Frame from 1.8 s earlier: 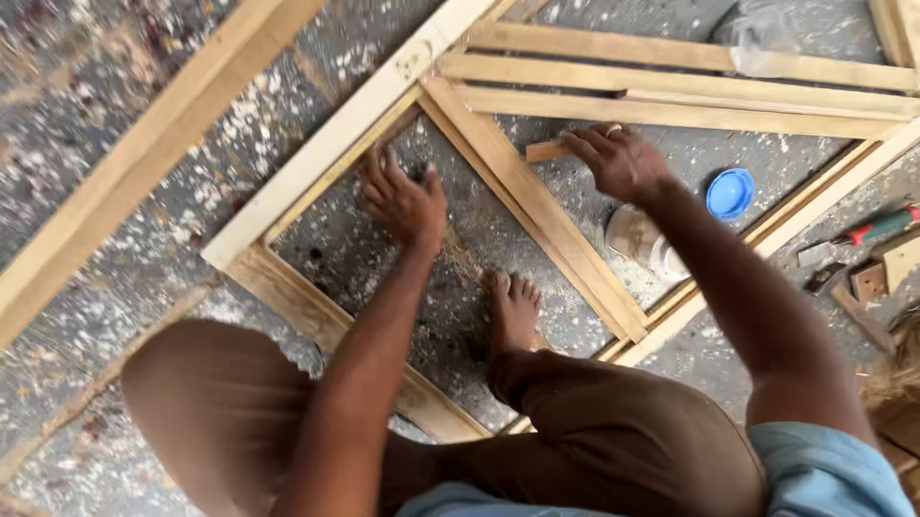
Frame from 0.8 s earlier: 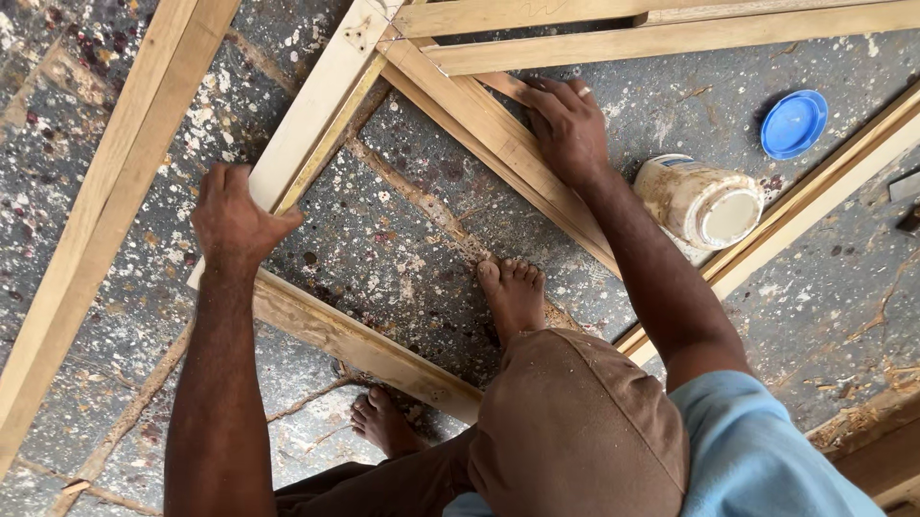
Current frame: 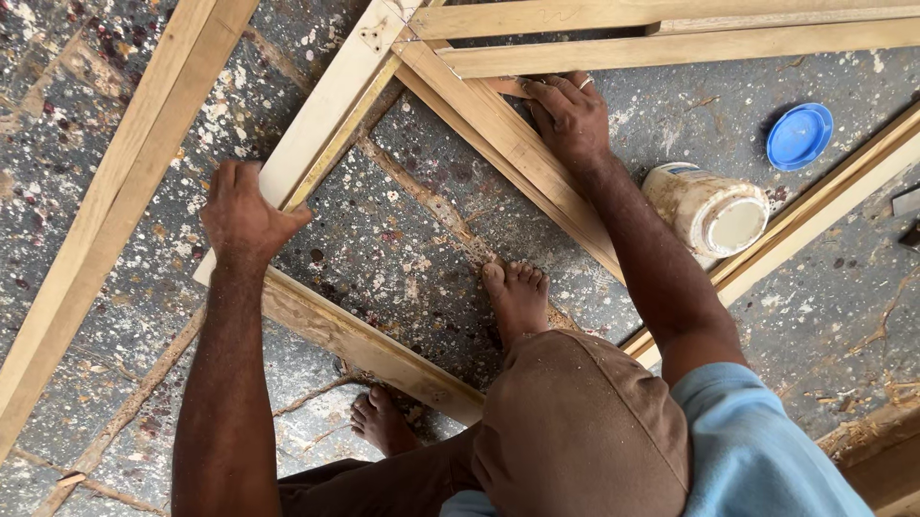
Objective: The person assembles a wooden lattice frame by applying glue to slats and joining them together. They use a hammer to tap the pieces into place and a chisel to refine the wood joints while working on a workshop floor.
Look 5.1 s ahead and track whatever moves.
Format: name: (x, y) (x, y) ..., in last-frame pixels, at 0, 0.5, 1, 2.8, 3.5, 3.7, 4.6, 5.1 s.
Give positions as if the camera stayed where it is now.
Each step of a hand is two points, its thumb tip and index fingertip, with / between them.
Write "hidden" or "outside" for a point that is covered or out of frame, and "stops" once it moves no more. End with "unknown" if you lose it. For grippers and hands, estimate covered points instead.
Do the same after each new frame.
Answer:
small reddish wooden block: (509, 86) (508, 84) (516, 82) (495, 60) stops
clear plastic bag of nails: outside outside outside outside outside outside (766, 290) (754, 290)
left hand: (306, 216)/(256, 177) (305, 209)/(257, 171) (307, 206)/(261, 169) (506, 214)/(511, 192) (509, 220)/(511, 205) (511, 225)/(511, 213) (503, 226)/(503, 213) (508, 232)/(509, 218)
right hand: (524, 98)/(527, 85) (533, 105)/(530, 84) (537, 88)/(536, 81) outside/(908, 285) (841, 340)/(846, 330) (812, 320)/(813, 310) (778, 298)/(779, 293) (771, 314)/(770, 304)

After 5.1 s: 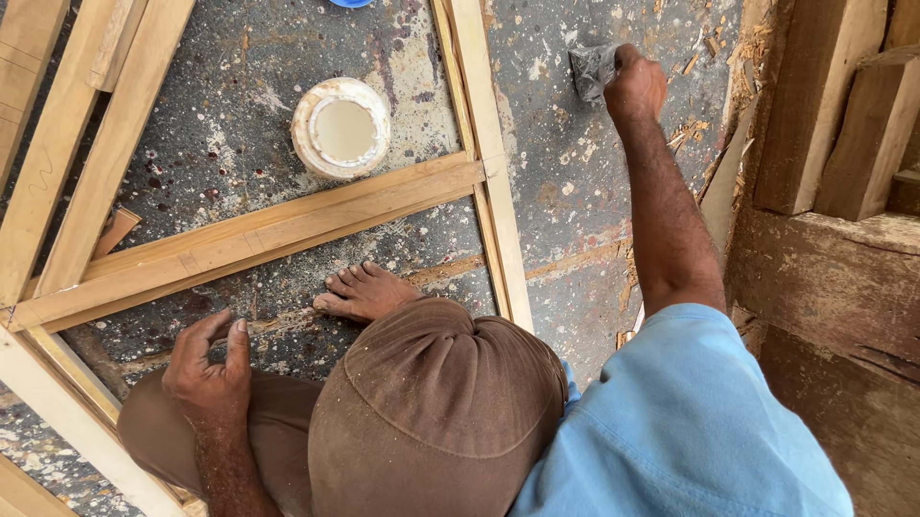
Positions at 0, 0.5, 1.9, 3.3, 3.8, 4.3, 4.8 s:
hammer with wooden handle: hidden hidden hidden (347, 289) (344, 300) (377, 286) (348, 292)
clear plastic bag of nails: (592, 69) (603, 64) (647, 96) stops
left hand: (237, 322)/(225, 314) (231, 322)/(219, 317) (240, 291)/(236, 290) (128, 281)/(134, 286) unknown
right hand: (628, 70)/(617, 64) (634, 66)/(640, 49) outside (331, 310)/(354, 287) (332, 311)/(341, 282) (393, 304)/(403, 282) (363, 317)/(380, 299)

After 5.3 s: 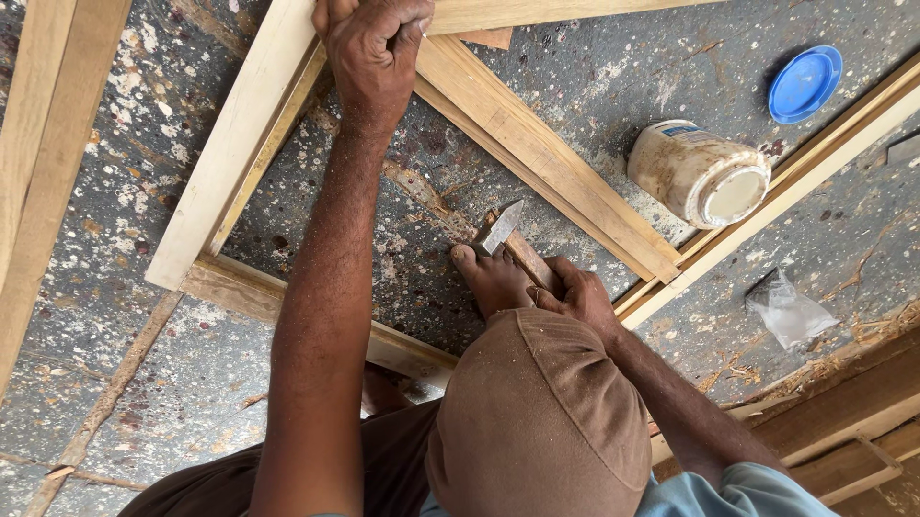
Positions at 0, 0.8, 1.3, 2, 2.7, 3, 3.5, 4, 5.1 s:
hammer with wooden handle: (523, 253) (542, 179) (529, 114) (482, 53) (502, 44) (508, 38) (508, 53) (484, 185) (489, 52)
left hand: (425, 14)/(426, 13) (422, 9)/(420, 10) (420, 8)/outside (420, 7)/outside (421, 7)/outside (418, 8)/outside (421, 9)/outside (395, 27)/(360, 3) (388, 21)/(364, 19)
right hand: (531, 291)/(542, 274) (537, 238)/(555, 206) (534, 168)/(562, 128) (507, 115)/(516, 85) (507, 108)/(518, 76) (508, 106)/(518, 80) (504, 113)/(519, 70) (504, 224)/(512, 192) (499, 111)/(503, 79)

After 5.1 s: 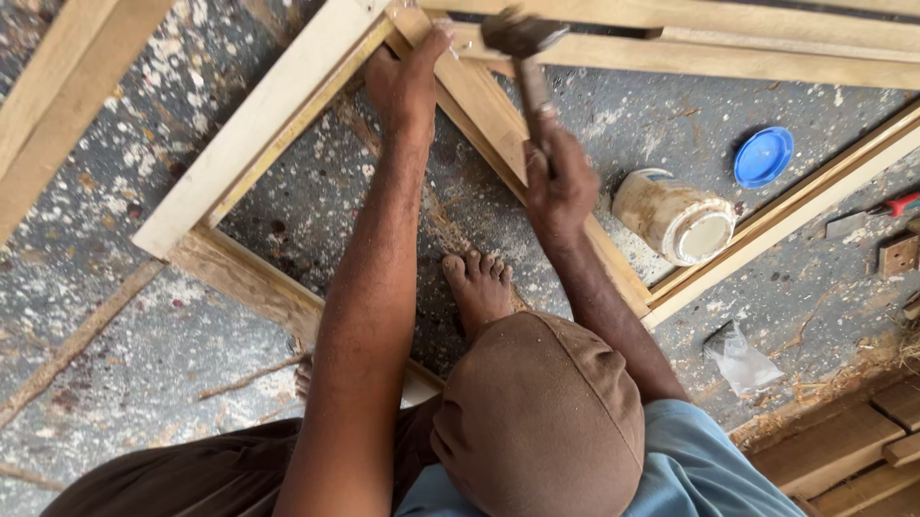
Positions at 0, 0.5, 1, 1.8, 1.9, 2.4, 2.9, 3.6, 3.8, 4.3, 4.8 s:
hammer with wooden handle: (530, 82) (524, 68) (505, 84) (532, 59) (524, 69) (518, 65) (495, 69) (514, 63) (506, 70) (523, 55) (498, 206)
left hand: (439, 38)/(412, 33) (439, 33)/(412, 29) (440, 30)/(411, 31) (439, 30)/(424, 33) (438, 30)/(420, 34) (441, 31)/(426, 37) (443, 28)/(430, 37) (442, 24)/(431, 30) (439, 28)/(426, 30) (438, 28)/(419, 21) (453, 36)/(402, 36)
right hand: (529, 135)/(541, 107) (524, 134)/(534, 108) (531, 130)/(538, 106) (527, 123)/(533, 96) (527, 126)/(531, 94) (527, 125)/(527, 105) (533, 129)/(529, 99) (536, 124)/(538, 95) (531, 126)/(535, 99) (530, 131)/(533, 104) (515, 246)/(522, 223)

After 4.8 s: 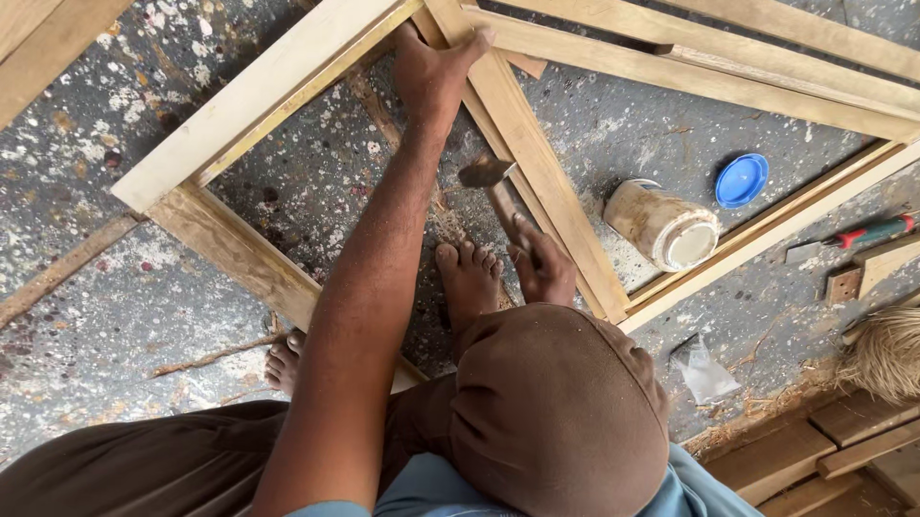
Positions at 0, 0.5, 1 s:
left hand: (480, 30)/(423, 24) (461, 24)/(436, 36) (465, 20)/(435, 35)

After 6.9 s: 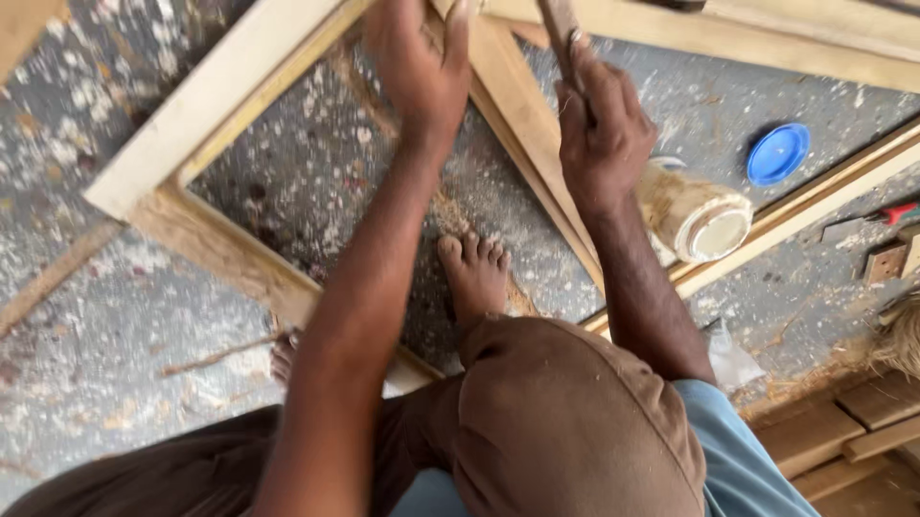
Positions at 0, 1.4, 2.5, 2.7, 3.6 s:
hammer with wooden handle: (561, 29) (531, 19) (525, 20) (562, 13) (559, 9)
left hand: (456, 6)/outside outside/(446, 23) outside/(452, 32) outside/(439, 10) outside/(446, 10)
right hand: (573, 76)/(584, 45) (560, 81)/(560, 59) (560, 77)/(560, 48) (562, 75)/(562, 47) (557, 74)/(559, 39)

